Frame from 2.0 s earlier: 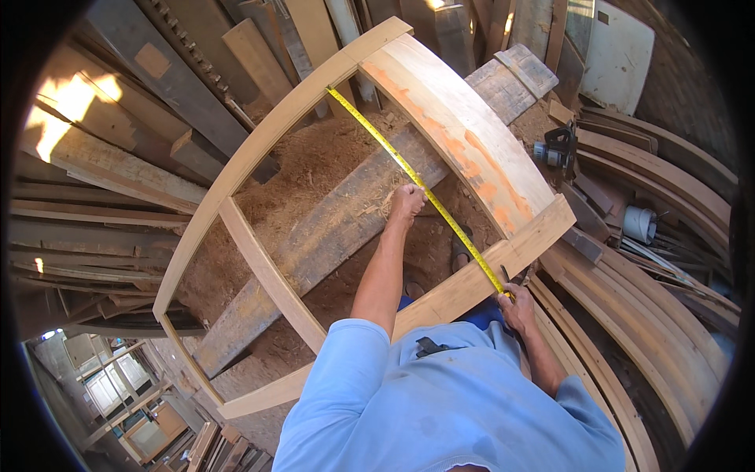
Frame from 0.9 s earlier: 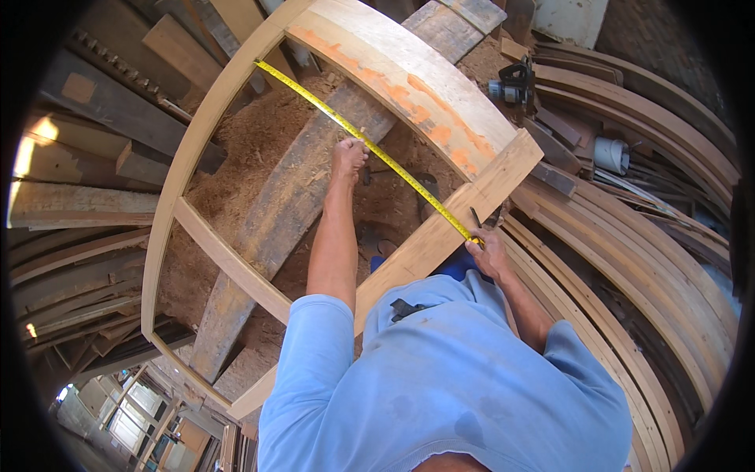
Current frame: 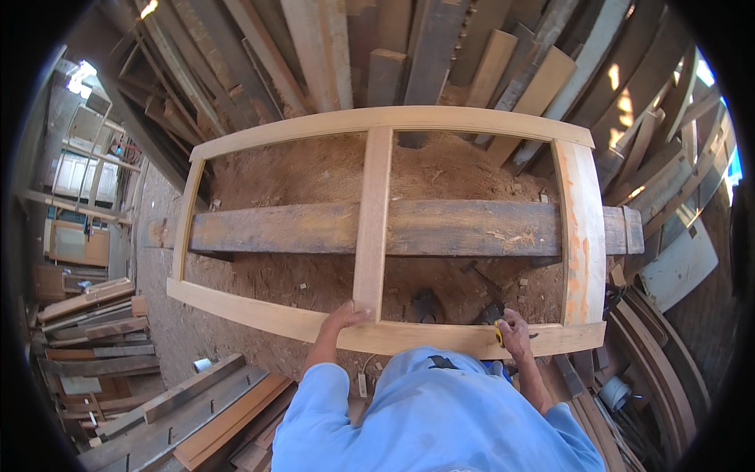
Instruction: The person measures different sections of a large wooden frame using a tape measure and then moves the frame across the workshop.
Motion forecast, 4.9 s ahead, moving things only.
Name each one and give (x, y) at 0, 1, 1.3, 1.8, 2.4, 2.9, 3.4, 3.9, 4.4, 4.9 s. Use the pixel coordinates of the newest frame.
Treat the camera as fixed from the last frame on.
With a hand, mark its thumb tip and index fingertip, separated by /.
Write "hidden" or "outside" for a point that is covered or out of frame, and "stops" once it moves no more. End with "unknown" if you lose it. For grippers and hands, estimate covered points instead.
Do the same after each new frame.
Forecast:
yellow tape measure: (500, 335) (456, 308) (394, 260) (343, 232) (340, 238) (340, 238) (340, 238) (353, 229) (351, 274) (340, 308)
left hand: (370, 313)/(358, 304) (377, 317)/(356, 297) (382, 319)/(365, 298) (355, 308)/(347, 287) (263, 315)/(275, 321) (269, 321)/(273, 331) (271, 327)/(281, 334) (262, 315)/(277, 325) (272, 305)/(264, 314) (338, 305)/(338, 305)
right hand: (501, 322)/(505, 314) (459, 292)/(455, 287) (392, 264)/(399, 251) (348, 238)/(365, 216) (392, 212)/(407, 202) (407, 189)/(424, 186) (370, 199)/(385, 188) (346, 249)/(348, 225) (349, 257)/(344, 260) (330, 313)/(341, 285)

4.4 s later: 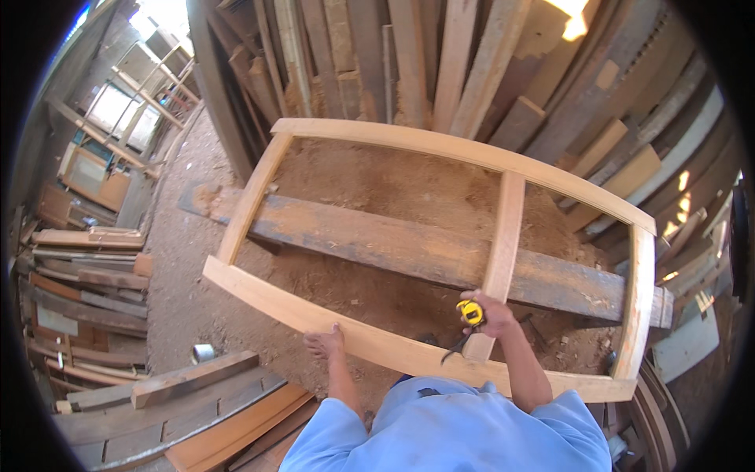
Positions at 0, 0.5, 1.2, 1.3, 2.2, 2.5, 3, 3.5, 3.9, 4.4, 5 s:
yellow tape measure: (472, 313) (458, 348) (558, 363) (566, 360) (492, 298) (493, 289) (610, 302) (647, 314) (648, 314) (645, 318) (573, 366)
left hand: (334, 328)/(318, 336) (445, 343)/(442, 342) (530, 348)/(531, 350) (528, 341)/(530, 346) (477, 323)/(473, 322) (511, 363)/(506, 359) (545, 376)/(537, 361) (548, 389)/(544, 372) (545, 390)/(541, 372) (547, 391)/(544, 373) (522, 382)/(514, 362)
right hand: (468, 295)/(457, 297) (449, 353)/(457, 323) (555, 369)/(551, 357) (560, 367)/(557, 353) (486, 301)/(482, 291) (486, 292)/(482, 281) (606, 307)/(603, 297) (642, 318)/(640, 310) (642, 318)/(641, 310) (638, 323)/(632, 315) (564, 368)/(557, 363)

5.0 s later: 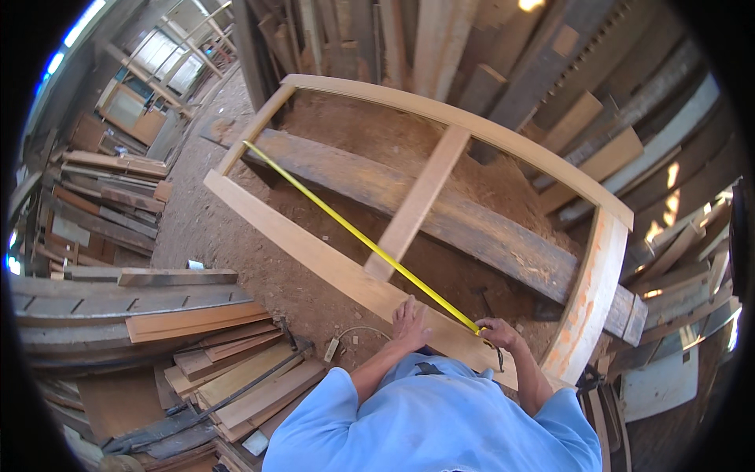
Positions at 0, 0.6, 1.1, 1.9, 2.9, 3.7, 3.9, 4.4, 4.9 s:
yellow tape measure: (484, 333) (449, 325) (437, 298) (362, 181) stops
large wooden door frame: (419, 203) (419, 203) (419, 203) (419, 203) (432, 198) (409, 178) (399, 166) (339, 166) (287, 218)
left hand: (429, 331)/(424, 305) (391, 306)/(379, 279) (394, 298)/(386, 277) (286, 250)/(298, 255) (283, 266)/(296, 269) (271, 230)/(291, 232) (271, 213)/(291, 215) (236, 182)/(253, 179) (192, 170)/(205, 161)
right hand: (479, 336)/(475, 329) (449, 317)/(447, 314) (441, 289)/(446, 280) (374, 185)/(391, 181) (458, 161)/(460, 171) (434, 142)/(440, 155) (414, 128)/(423, 138) (323, 147)/(350, 142) (336, 237)/(354, 211)

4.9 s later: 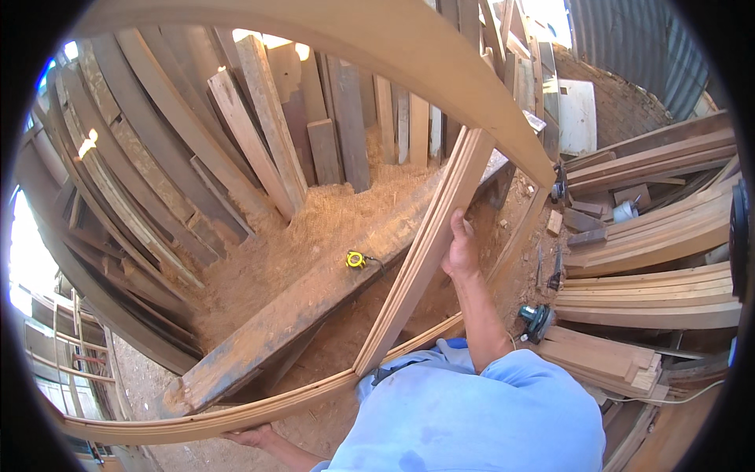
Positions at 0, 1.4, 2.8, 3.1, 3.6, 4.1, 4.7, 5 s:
large wooden door frame: (427, 254) (536, 236) (562, 203) (569, 198) (585, 199) (578, 194) (571, 181) (579, 192)
left hand: (219, 435)/(217, 417) (461, 318)/(480, 229) (527, 290)/(526, 280) (533, 297)/(540, 296) (532, 305)/(529, 306) (538, 312)/(535, 310) (533, 309)/(530, 311) (548, 281)/(546, 277)
right hand: (465, 212)/(435, 211) (575, 183)/(570, 184) (698, 293)/(718, 227) (706, 339)/(725, 241) (703, 336)/(713, 316) (696, 316)/(706, 322) (689, 335)/(700, 337) (694, 337)/(702, 336)

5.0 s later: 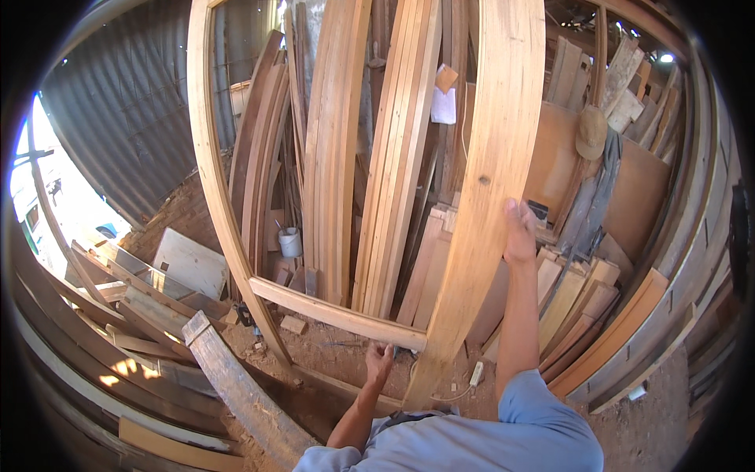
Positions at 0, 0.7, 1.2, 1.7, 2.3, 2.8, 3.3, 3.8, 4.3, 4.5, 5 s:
large wooden door frame: (335, 316) (321, 312) (323, 311) (319, 314) (322, 314) (349, 327) (369, 335) (365, 341) (352, 355) (349, 358) (344, 361)
left hand: (394, 345)/(388, 347) (429, 345)/(427, 338) (431, 348)/(425, 339) (436, 349)/(429, 337) (437, 353)/(426, 339) (430, 354)/(418, 333) (421, 380)/(398, 370) (413, 386)/(387, 381) (400, 391)/(396, 383) (394, 390)/(398, 386) (394, 387)/(398, 390)
right hand: (508, 201)/(498, 187) (521, 206)/(510, 197) (521, 206)/(510, 198) (528, 206)/(517, 196) (525, 222)/(517, 215) (500, 288)/(480, 253) (467, 348)/(436, 296) (465, 350)/(442, 313) (473, 350)/(452, 324) (472, 351)/(458, 333) (463, 353)/(450, 329)

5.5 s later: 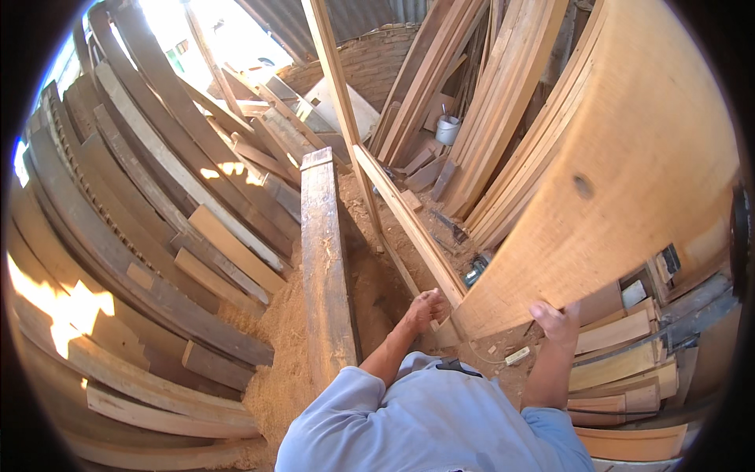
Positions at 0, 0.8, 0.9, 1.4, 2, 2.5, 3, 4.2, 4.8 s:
large wooden door frame: (409, 224) (423, 208) (429, 210) (425, 215) (427, 243) (475, 276) (470, 295) (446, 316) (511, 439)
left hand: (440, 290)/(442, 295) (406, 204)/(422, 210) (411, 203)/(428, 209) (406, 210)/(423, 214) (324, 147)/(326, 144) (354, 122)/(362, 125) (335, 120)/(345, 128) (360, 218)/(364, 213) (429, 284)/(432, 276)
right hand: (532, 308)/(556, 270) (600, 284)/(618, 263) (601, 285)/(622, 262) (583, 298)/(620, 275) (600, 445)/(629, 431) outside/(614, 462) (561, 467)/(571, 438) outside unknown

